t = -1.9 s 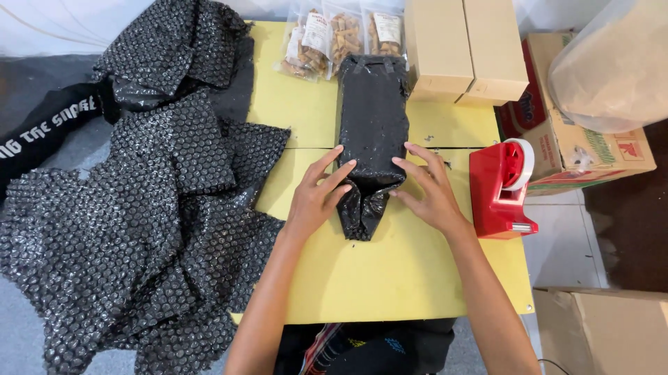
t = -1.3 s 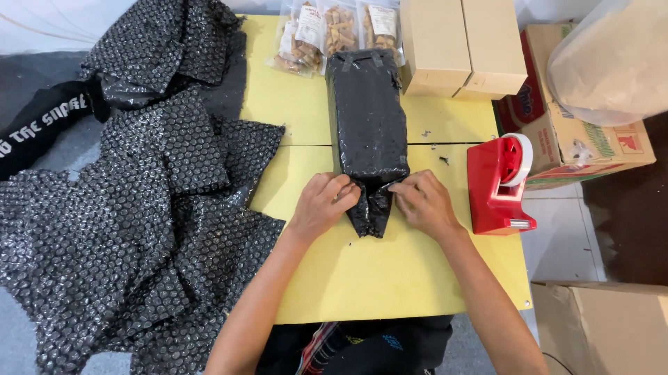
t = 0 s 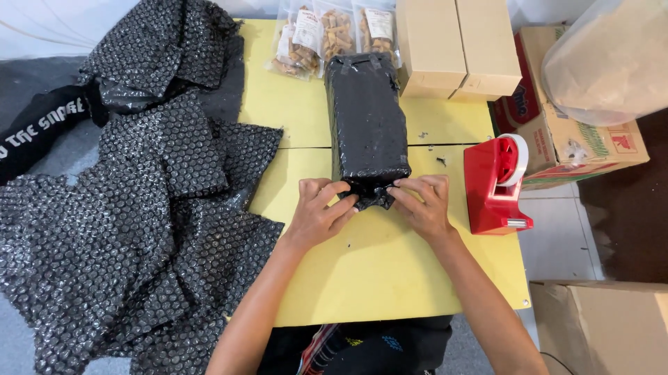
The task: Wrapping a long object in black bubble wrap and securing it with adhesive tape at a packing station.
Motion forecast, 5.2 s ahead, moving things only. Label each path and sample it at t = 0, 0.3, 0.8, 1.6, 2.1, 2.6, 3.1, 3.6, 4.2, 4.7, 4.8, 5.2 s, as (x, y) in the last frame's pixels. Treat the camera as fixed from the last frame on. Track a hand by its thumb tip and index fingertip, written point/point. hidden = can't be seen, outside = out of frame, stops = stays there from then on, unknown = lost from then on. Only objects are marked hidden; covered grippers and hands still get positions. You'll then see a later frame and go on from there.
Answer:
left hand: (357, 206)/(354, 201) (364, 208)/(361, 206) (350, 205)/(353, 202) (360, 178)/(356, 189) (373, 180)/(362, 191) (373, 173)/(359, 189) (376, 187)/(369, 178) (368, 170)/(360, 182) (367, 172)/(387, 173) (372, 168)/(386, 166) (371, 168)/(385, 163) (378, 197)/(363, 172)
right hand: (389, 193)/(390, 191) (380, 201)/(377, 199) (384, 197)/(382, 195) (403, 182)/(403, 183) (405, 179)/(407, 183) (401, 169)/(414, 182) (399, 178)/(401, 179) (396, 165)/(405, 181) (397, 160)/(425, 155) (399, 179)/(409, 159) (387, 185)/(405, 165) (387, 185)/(410, 175)

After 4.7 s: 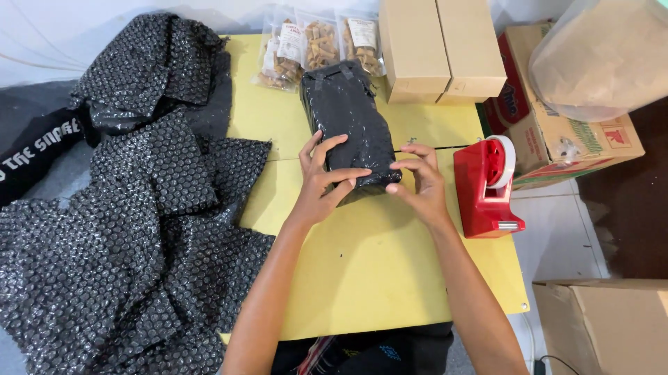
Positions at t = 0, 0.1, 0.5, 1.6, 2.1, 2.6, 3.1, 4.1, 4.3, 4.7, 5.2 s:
left hand: (355, 176)/(368, 174) (353, 176)/(368, 171) (363, 205)/(345, 180) (360, 185)/(352, 194) (361, 180)/(351, 193) (360, 189)/(354, 195) (355, 177)/(351, 189) (361, 176)/(380, 176) (362, 180)/(377, 178) (377, 215)/(370, 164) (367, 209)/(353, 190)
right hand: (384, 186)/(393, 165) (372, 192)/(389, 171) (373, 192)/(395, 181) (386, 172)/(393, 180) (381, 166)/(394, 178) (379, 200)/(388, 184) (380, 173)/(394, 181) (384, 169)/(400, 160) (385, 175)/(403, 135) (370, 201)/(378, 155) (372, 206)/(383, 176)

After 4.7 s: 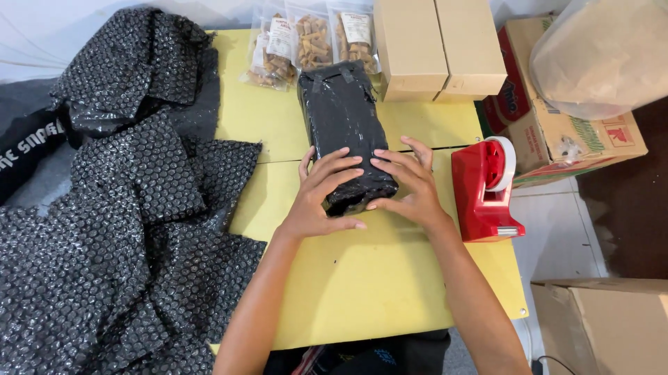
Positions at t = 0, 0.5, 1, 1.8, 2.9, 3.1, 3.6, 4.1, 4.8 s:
long parcel in black bubble wrap: (344, 132) (347, 135) (346, 133) (345, 134) (344, 133) (344, 133) (344, 135) (350, 142) (346, 152)
left hand: (371, 226)/(364, 173) (361, 219)/(346, 200) (353, 204)/(343, 204) (340, 181)/(335, 194) (345, 184)/(373, 195) (345, 182)/(374, 194) (347, 186)/(374, 186) (334, 185)/(352, 188) (349, 235)/(351, 184)
right hand: (364, 209)/(373, 162) (367, 215)/(377, 184) (370, 200)/(383, 198) (378, 181)/(390, 188) (379, 182)/(390, 156) (381, 180)/(385, 157) (383, 179)/(388, 156) (385, 206)/(375, 173) (360, 248)/(356, 179)

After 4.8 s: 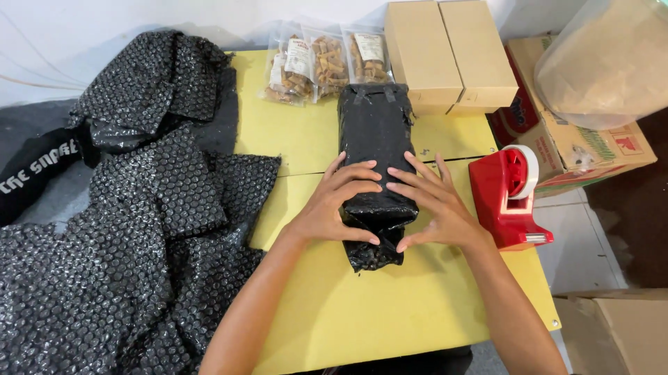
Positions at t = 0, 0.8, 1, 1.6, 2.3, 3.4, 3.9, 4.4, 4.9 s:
long parcel in black bubble wrap: (377, 159) (383, 159) (382, 159) (382, 157) (384, 152) (378, 146) stops
left hand: (383, 243)/(384, 191) (345, 242)/(349, 232) (357, 244)/(358, 231) (362, 235)/(367, 231) (390, 217)/(388, 221) (383, 202)/(401, 195) (387, 203)/(400, 204) (398, 198)/(397, 204) (394, 198)/(417, 201)
right hand: (393, 257)/(387, 186) (424, 226)/(413, 228) (408, 235)/(392, 229) (397, 230)/(398, 225) (408, 210)/(417, 209) (414, 187)/(428, 180) (414, 186)/(425, 180) (416, 186)/(428, 179) (419, 185)/(429, 180)

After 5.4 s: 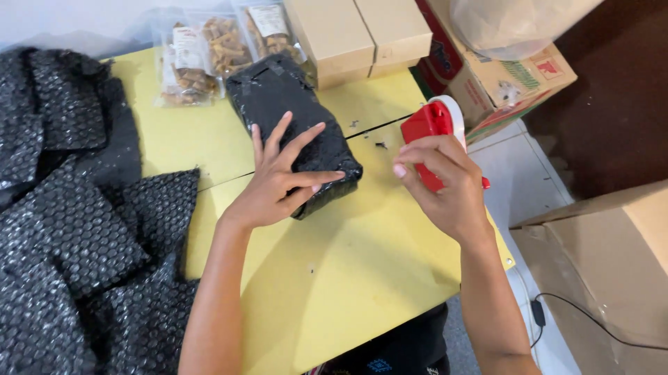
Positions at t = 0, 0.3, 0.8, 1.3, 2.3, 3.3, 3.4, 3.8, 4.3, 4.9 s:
strip of clear tape: hidden (465, 163) (461, 169) (474, 197) (365, 169) (346, 167) stops
left hand: (322, 184)/(342, 180) (324, 184)/(343, 181) (329, 182)/(346, 179) (328, 182)/(346, 179) (322, 183)/(337, 179) (320, 182)/(335, 175) (319, 182)/(336, 175) (318, 183)/(333, 166) stops
right hand: (396, 164)/(396, 161) (473, 163)/(481, 155) (470, 177)/(472, 176) (480, 194)/(479, 198) (366, 173)/(379, 125) (344, 164)/(345, 166) (341, 166)/(345, 164) (338, 171)/(344, 161) (333, 160)/(353, 125) (345, 178)/(356, 128)

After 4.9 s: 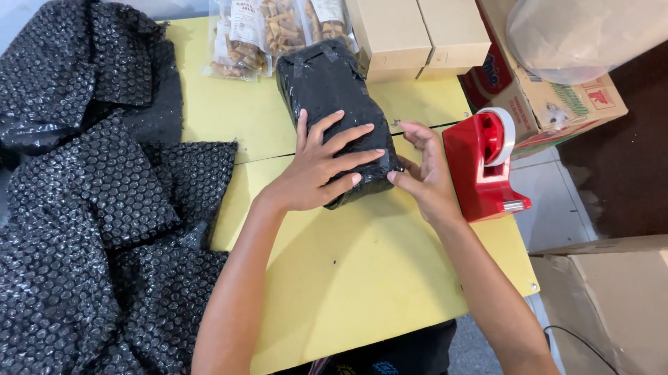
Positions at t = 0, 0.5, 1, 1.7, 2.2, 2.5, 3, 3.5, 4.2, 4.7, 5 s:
strip of clear tape: hidden hidden hidden hidden (518, 190) (513, 184) (520, 188) (516, 213) (531, 213) (406, 172) (376, 141)
left hand: (360, 177)/(381, 159) (359, 172)/(380, 152) (349, 189)/(339, 174) (386, 178)/(385, 178) (471, 204)/(468, 191) (496, 221)/(493, 192) (487, 219)/(488, 190) (483, 218)/(487, 189) (458, 210)/(452, 208) (373, 180)/(357, 185) (362, 180)/(351, 186)
right hand: (386, 175)/(406, 126) (383, 172)/(389, 155) (395, 163)/(399, 152) (427, 188)/(429, 180) (527, 199)/(533, 187) (521, 194)/(517, 190) (526, 202)/(524, 202) (509, 216)/(511, 210) (535, 216)/(537, 210) (410, 177)/(434, 130) (371, 161)/(390, 118)

